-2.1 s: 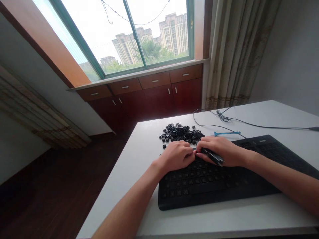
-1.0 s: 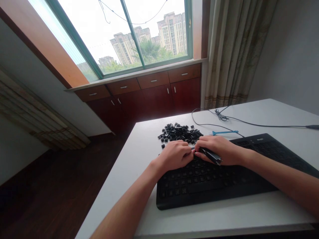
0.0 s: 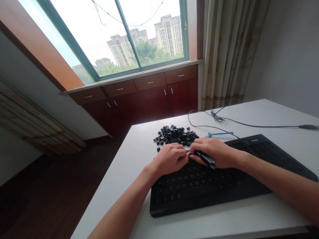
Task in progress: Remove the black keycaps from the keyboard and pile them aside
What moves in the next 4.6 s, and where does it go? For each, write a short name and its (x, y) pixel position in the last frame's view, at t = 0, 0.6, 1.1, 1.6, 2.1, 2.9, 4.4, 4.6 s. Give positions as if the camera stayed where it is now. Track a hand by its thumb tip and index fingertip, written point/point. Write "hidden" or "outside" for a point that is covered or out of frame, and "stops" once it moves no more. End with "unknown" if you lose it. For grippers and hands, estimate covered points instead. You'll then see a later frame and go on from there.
left hand: (188, 155)/(181, 163) (188, 155)/(180, 162) (183, 137)/(181, 140) (176, 130)/(179, 128) (180, 143)/(182, 137) (189, 159)/(190, 148) (189, 158)/(188, 152) (189, 158)/(187, 153)

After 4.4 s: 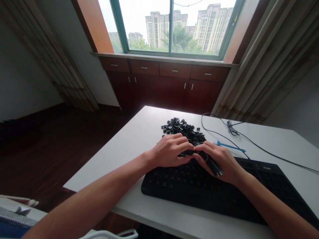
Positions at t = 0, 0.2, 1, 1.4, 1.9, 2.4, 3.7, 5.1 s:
black keycap puller tool: (211, 164) (211, 165) (208, 164) (209, 164) (209, 165) (210, 165) outside outside
left hand: (193, 156)/(193, 150) (192, 156)/(192, 151) (192, 158)/(192, 153) (192, 158)/(191, 154) (192, 158)/(190, 154) (192, 159)/(190, 154) (196, 158)/(200, 153) (290, 211)/(296, 215)
right hand: (197, 158)/(195, 152) (197, 159)/(194, 153) (196, 159)/(193, 153) (196, 159)/(194, 153) (196, 160)/(194, 155) (196, 161)/(194, 155) outside (303, 218)/(302, 202)

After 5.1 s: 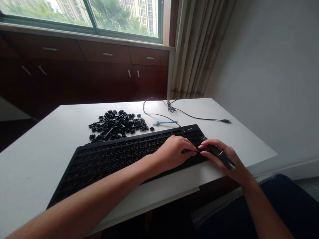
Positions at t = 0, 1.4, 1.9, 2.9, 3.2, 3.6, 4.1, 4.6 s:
black keycap puller tool: (219, 155) (222, 139) (215, 137) (214, 139) (212, 139) (214, 141) (222, 136) (246, 138)
left hand: (197, 154)/(200, 154) (196, 156)/(201, 152) (196, 156)/(205, 144) (195, 156)/(196, 150) (195, 157)/(197, 151) (195, 157)/(196, 150) (196, 159)/(196, 149) (189, 139)/(191, 135)
right hand: (204, 154)/(203, 144) (220, 124)/(217, 142) (198, 149)/(212, 133) (209, 127)/(211, 143) (205, 126)/(207, 147) (205, 130)/(204, 144) (216, 118)/(218, 140) (226, 116)/(226, 146)

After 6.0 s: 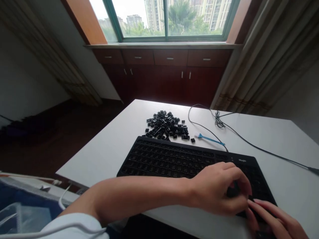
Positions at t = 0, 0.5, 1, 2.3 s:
black keycap puller tool: hidden hidden (255, 237) (229, 231)
black keycap: hidden hidden (136, 134) (152, 133)
left hand: (247, 201)/(250, 198) (249, 227)/(251, 216) (142, 135)/(145, 135) (156, 133)/(159, 135)

